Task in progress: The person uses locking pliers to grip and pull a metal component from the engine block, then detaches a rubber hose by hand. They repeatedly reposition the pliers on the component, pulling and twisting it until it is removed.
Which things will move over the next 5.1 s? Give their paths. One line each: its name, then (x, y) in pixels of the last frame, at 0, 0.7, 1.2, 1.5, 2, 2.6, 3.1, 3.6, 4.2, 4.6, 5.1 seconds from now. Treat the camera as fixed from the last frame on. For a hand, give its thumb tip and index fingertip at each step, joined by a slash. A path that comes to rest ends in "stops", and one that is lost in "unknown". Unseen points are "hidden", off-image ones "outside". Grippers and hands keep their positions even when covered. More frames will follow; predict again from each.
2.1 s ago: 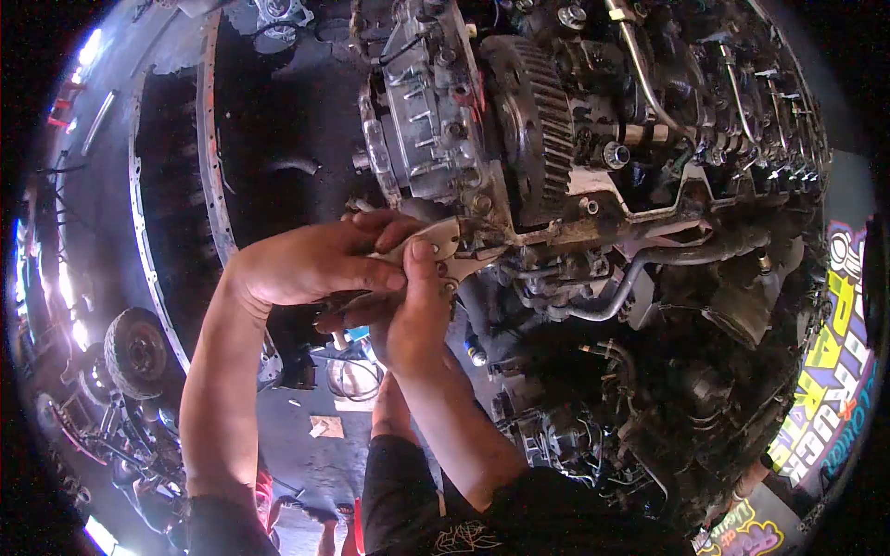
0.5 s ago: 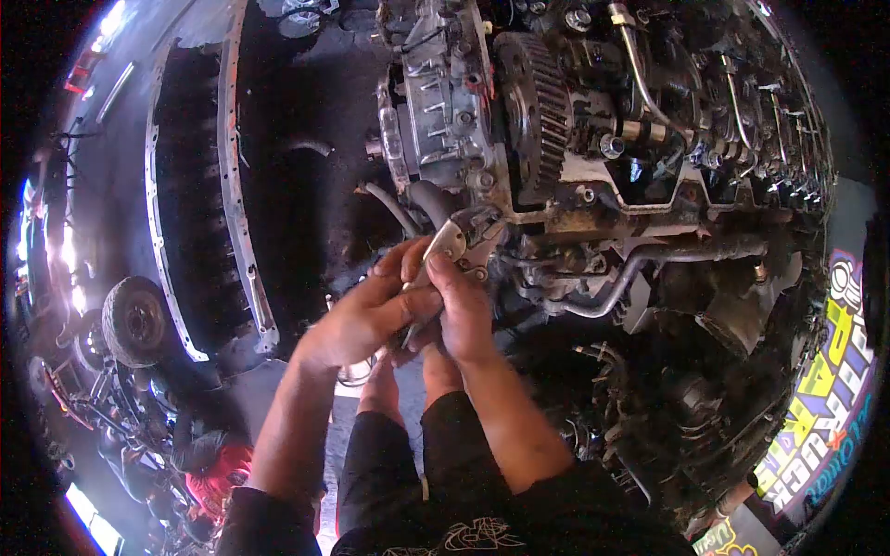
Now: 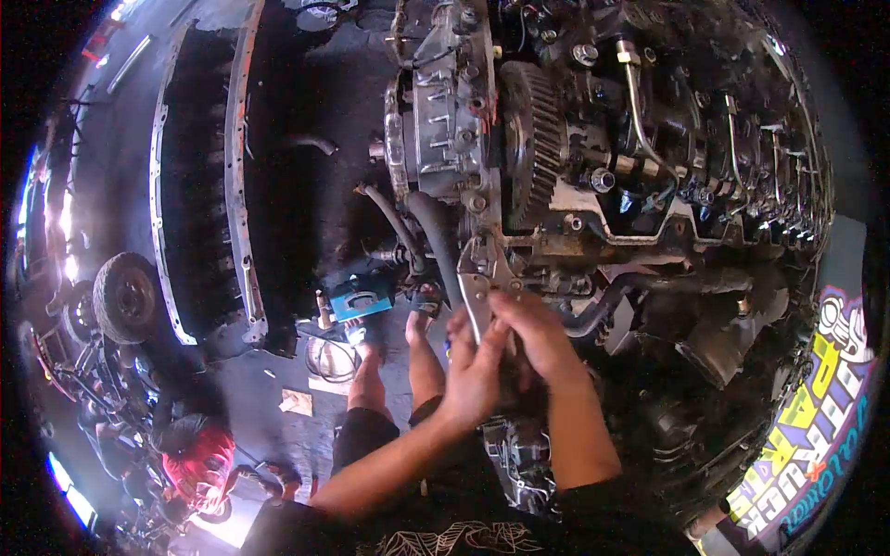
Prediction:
silver locking pliers: (484, 309) (439, 377) (432, 374) (432, 346) (421, 272) (423, 260) (420, 243) (420, 249) (421, 245) (422, 256) (424, 253)
left hand: (494, 323)/(504, 316) (446, 409)/(448, 401) (430, 405)/(441, 402) (412, 384)/(430, 377) (397, 297)/(426, 293) (400, 278)/(434, 265) (412, 237)/(423, 266) (425, 256)/(421, 280) (424, 277)/(435, 270) (412, 294)/(415, 258) (403, 294)/(431, 270)
right hand: (494, 297)/(475, 315) (448, 386)/(438, 377) (421, 384)/(420, 375) (417, 350)/(413, 341) (445, 271)/(414, 258) (444, 265)/(413, 253) (455, 233)/(405, 226) (457, 245)/(404, 236) (458, 231)/(403, 227) (450, 234)/(408, 236) (461, 247)/(415, 236)

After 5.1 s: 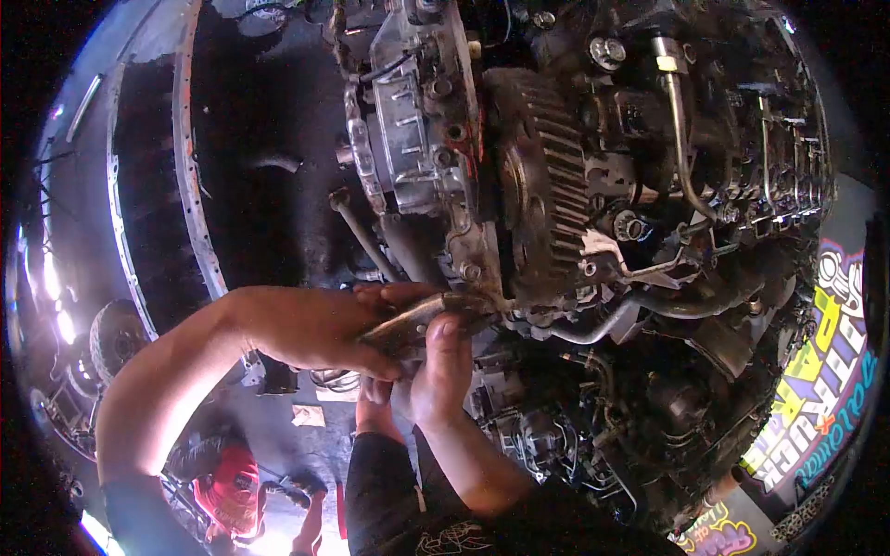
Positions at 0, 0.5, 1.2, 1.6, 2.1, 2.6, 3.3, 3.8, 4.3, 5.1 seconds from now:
silver locking pliers: (413, 322) (391, 335) (393, 332) (404, 316) (373, 332) (369, 331) (383, 315) (386, 310) (393, 336) (343, 353)
left hand: (397, 379)/(424, 330) (348, 375)/(346, 342) (333, 368)/(332, 338) (323, 355)/(325, 332) (319, 351)/(328, 309) (302, 346)/(300, 285) (323, 335)/(309, 309) (320, 344)/(310, 321) (337, 366)/(359, 316) (324, 417)/(316, 390)
right hand: (456, 322)/(399, 296) (460, 321)/(394, 297) (366, 346)/(362, 319) (367, 329)/(371, 306) (416, 324)/(370, 277) (404, 293)/(347, 292) (377, 325)/(372, 294) (370, 327)/(351, 305) (387, 344)/(337, 293) (335, 391)/(351, 360)

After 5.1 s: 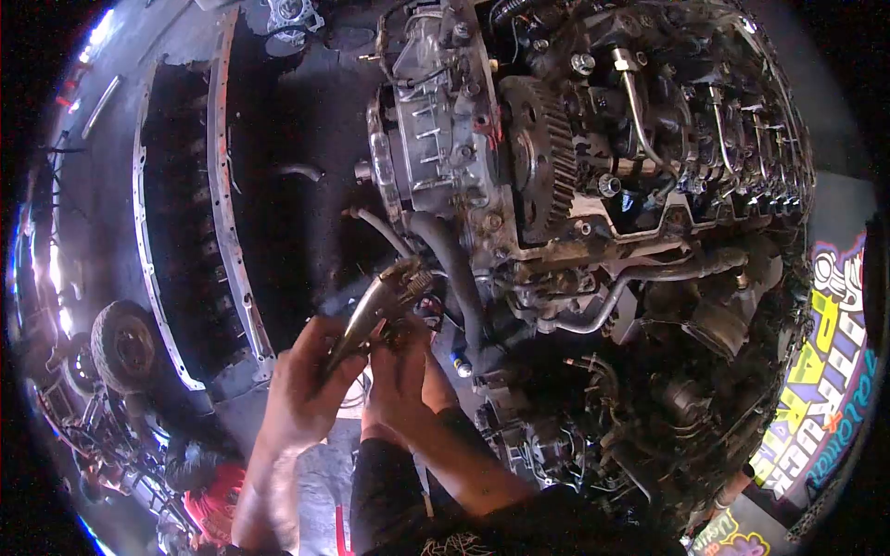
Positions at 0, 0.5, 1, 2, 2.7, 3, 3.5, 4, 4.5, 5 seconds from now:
silver locking pliers: (375, 309) (416, 331) (427, 270) (427, 261) (423, 262) (424, 265) (412, 269) (408, 269) (419, 270) (420, 275)
left hand: (356, 363)/(350, 337) (394, 381)/(412, 338) (410, 333)/(420, 283) (362, 268)/(369, 227) (357, 260)/(356, 208) (350, 252)/(352, 226) (347, 253)/(347, 240) (345, 262)/(345, 256) (405, 271)/(378, 271) (423, 278)/(411, 264)
right hand: (362, 352)/(380, 321) (419, 364)/(400, 317) (470, 260)/(408, 236) (466, 237)/(419, 230) (474, 231)/(427, 237) (479, 237)/(430, 244) (482, 234)/(432, 243) (488, 237)/(431, 251) (495, 259)/(458, 218) (475, 229)/(436, 224)

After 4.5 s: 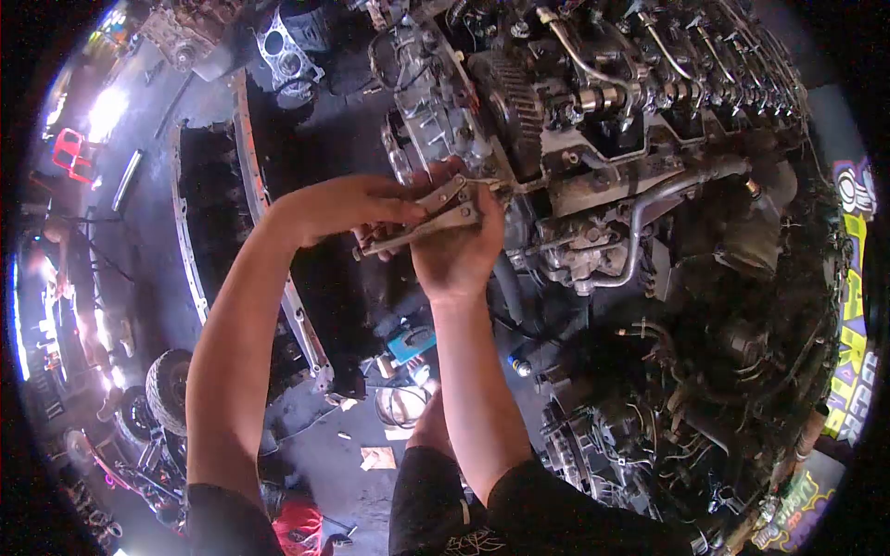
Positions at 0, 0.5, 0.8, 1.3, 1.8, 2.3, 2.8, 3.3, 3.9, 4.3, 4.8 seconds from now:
silver locking pliers: (434, 211) (438, 221) (437, 223) (434, 223) (441, 227) (446, 212) (432, 198) (437, 207) (465, 245) (526, 247) (499, 261)
left hand: (421, 210)/(404, 227) (442, 223)/(433, 223) (432, 242)/(423, 234) (426, 249)/(421, 229) (441, 234)/(425, 245) (381, 211)/(383, 221) (358, 183)/(358, 193) (430, 226)/(415, 236) (467, 260)/(470, 263) (533, 258)/(529, 262) (511, 281)/(509, 272)
right hand: (493, 188)/(455, 162) (473, 172)/(442, 176) (474, 170)/(445, 183) (475, 168)/(440, 183) (479, 178)/(443, 190) (481, 176)/(443, 185) (482, 172)/(445, 183) (476, 186)/(439, 171) (470, 198)/(453, 225) (505, 231)/(504, 255) (492, 237)/(471, 252)

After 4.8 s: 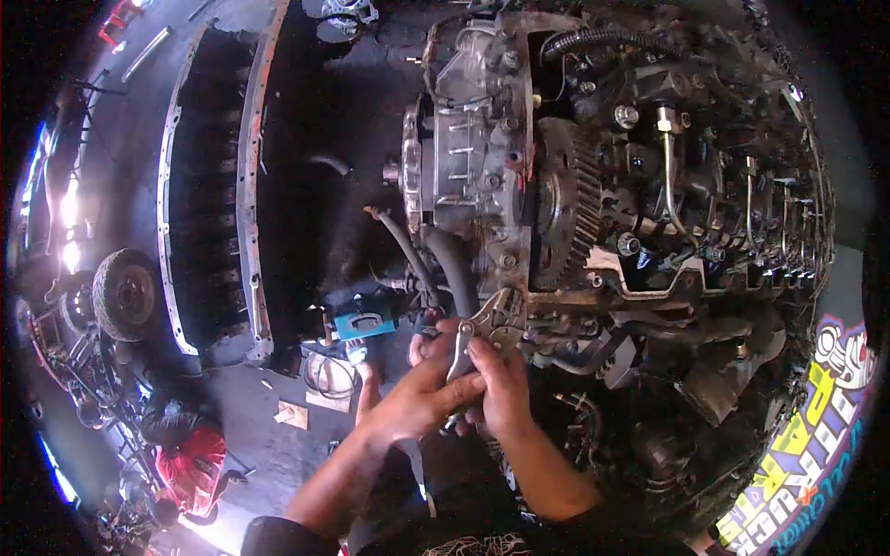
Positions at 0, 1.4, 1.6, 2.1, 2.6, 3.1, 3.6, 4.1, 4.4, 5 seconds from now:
silver locking pliers: (473, 354) (443, 426) (437, 424) (431, 416) (441, 412) (445, 359) (474, 347) (469, 345) (461, 345) (434, 350)
left hand: (477, 380)/(478, 355) (452, 452)/(454, 433) (445, 442)/(445, 422) (439, 432)/(436, 417) (448, 428)/(449, 414) (436, 387)/(434, 380) (427, 365)/(429, 342) (441, 380)/(444, 353) (431, 382)/(433, 355) (400, 383)/(396, 355)
right hand: (477, 341)/(449, 333) (434, 432)/(442, 419) (438, 432)/(448, 417) (456, 468)/(471, 435) (446, 457)/(464, 426) (428, 393)/(435, 360) (452, 387)/(455, 363) (456, 381)/(454, 357) (458, 391)/(447, 356) (443, 400)/(442, 364)

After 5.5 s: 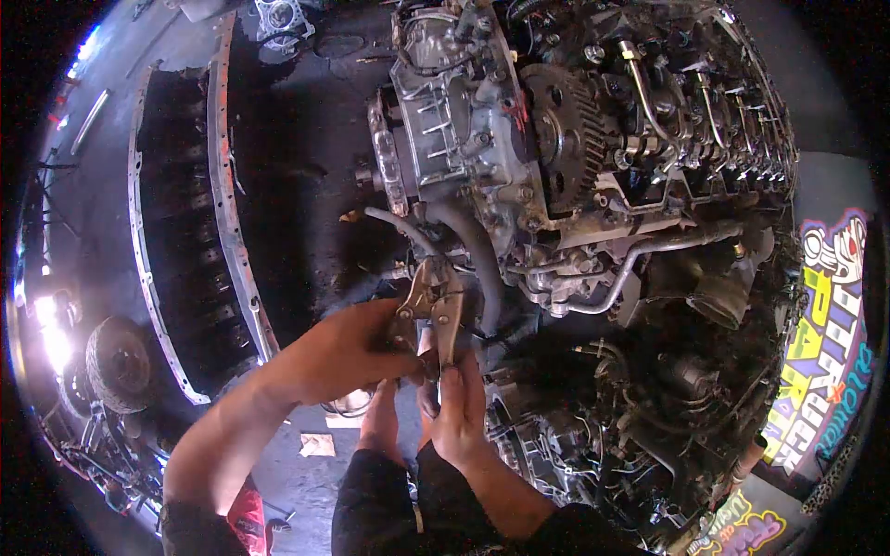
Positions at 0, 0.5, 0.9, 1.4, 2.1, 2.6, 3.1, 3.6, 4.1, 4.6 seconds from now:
silver locking pliers: (432, 317) (449, 330) (506, 313) (486, 272) (463, 234) (470, 208) (477, 203) (475, 203) (481, 202) (471, 204)
left hand: (414, 367)/(416, 328) (430, 381)/(425, 356) (440, 349)/(443, 329) (438, 290)/(439, 273) (410, 242)/(437, 185) (423, 185)/(463, 147) (436, 185)/(448, 153) (438, 187)/(463, 136) (436, 183)/(464, 142) (436, 192)/(456, 161)
right hand: (442, 370)/(445, 343) (434, 390)/(461, 358) (468, 356)/(489, 337) (477, 303)/(459, 283) (421, 253)/(407, 230) (480, 214)/(448, 207) (502, 204)/(459, 199) (495, 205)/(457, 196) (507, 207)/(465, 195) (498, 204)/(471, 188)

